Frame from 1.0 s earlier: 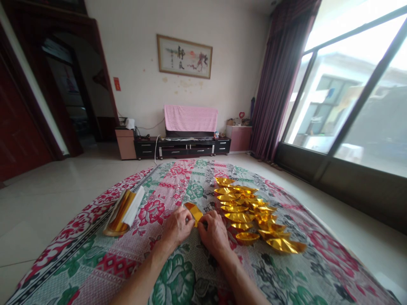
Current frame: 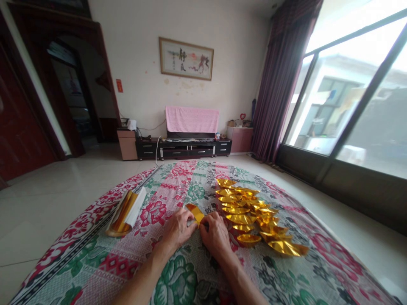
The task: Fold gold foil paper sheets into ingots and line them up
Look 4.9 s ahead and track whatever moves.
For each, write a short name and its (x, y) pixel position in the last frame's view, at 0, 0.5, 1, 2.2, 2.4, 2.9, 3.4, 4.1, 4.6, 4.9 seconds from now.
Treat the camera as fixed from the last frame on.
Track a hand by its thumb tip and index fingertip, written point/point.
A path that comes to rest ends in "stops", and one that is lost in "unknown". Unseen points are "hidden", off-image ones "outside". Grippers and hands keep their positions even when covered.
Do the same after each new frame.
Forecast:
left hand: (194, 223)/(193, 221) (188, 223)/(193, 221) (178, 214)/(185, 213) (180, 214)/(185, 203) (182, 216)/(187, 208) (182, 216)/(188, 218) (182, 219)/(189, 216) (179, 221)/(187, 224) stops

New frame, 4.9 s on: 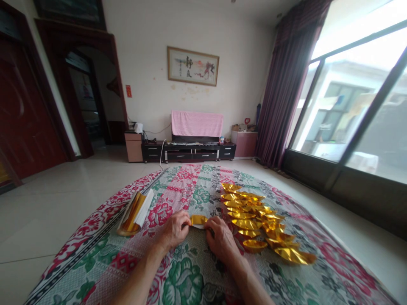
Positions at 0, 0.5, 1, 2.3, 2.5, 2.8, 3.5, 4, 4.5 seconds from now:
left hand: (186, 224)/(191, 226) (186, 226)/(193, 228) (187, 225)/(195, 220) (189, 221)/(193, 218) (189, 221)/(193, 217) (189, 221)/(194, 214) (189, 221)/(194, 214) (188, 219)/(193, 222) (187, 219)/(193, 221)
right hand: (211, 231)/(205, 229) (211, 232)/(205, 231) (210, 226)/(206, 228) (209, 219)/(206, 223) (209, 220)/(206, 222) stops

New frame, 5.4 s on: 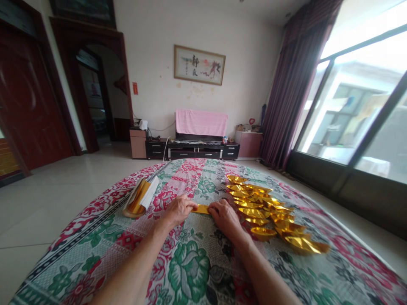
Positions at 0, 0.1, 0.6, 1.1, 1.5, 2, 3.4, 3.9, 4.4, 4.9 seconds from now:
gold foil paper sheet: (201, 209) (202, 210) (202, 209) (201, 209) (201, 209) (202, 209) (201, 209) (202, 208) (202, 204) (203, 201)
right hand: (212, 208)/(209, 211) (212, 208)/(209, 212) (211, 207)/(210, 211) (208, 209)/(210, 210) (212, 208)/(209, 210) (212, 208)/(209, 209) (216, 208)/(210, 213) (216, 213)/(211, 204) (213, 207)/(209, 205) (213, 202)/(210, 199)

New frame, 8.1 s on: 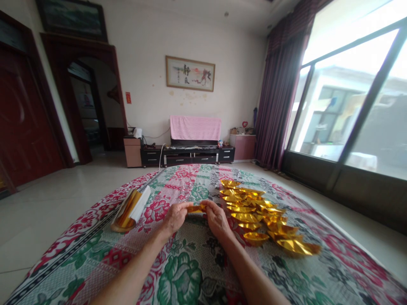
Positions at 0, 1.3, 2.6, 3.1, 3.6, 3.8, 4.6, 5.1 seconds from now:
gold foil paper sheet: (196, 208) (197, 207) (196, 208) (194, 208) (196, 207) (194, 207) (193, 212) (192, 215)
left hand: (188, 211)/(195, 203) (190, 207)/(193, 201) (189, 208)/(193, 203) (189, 208)/(192, 202) (189, 208)/(193, 202) (188, 207)/(192, 201) (188, 212)/(191, 206) (187, 214)/(190, 211)
right hand: (207, 206)/(201, 203) (207, 202)/(202, 201) (206, 202)/(201, 203) (204, 204)/(200, 203) (205, 203)/(200, 202) (204, 203)/(200, 202) (201, 205)/(197, 210) (201, 208)/(197, 212)

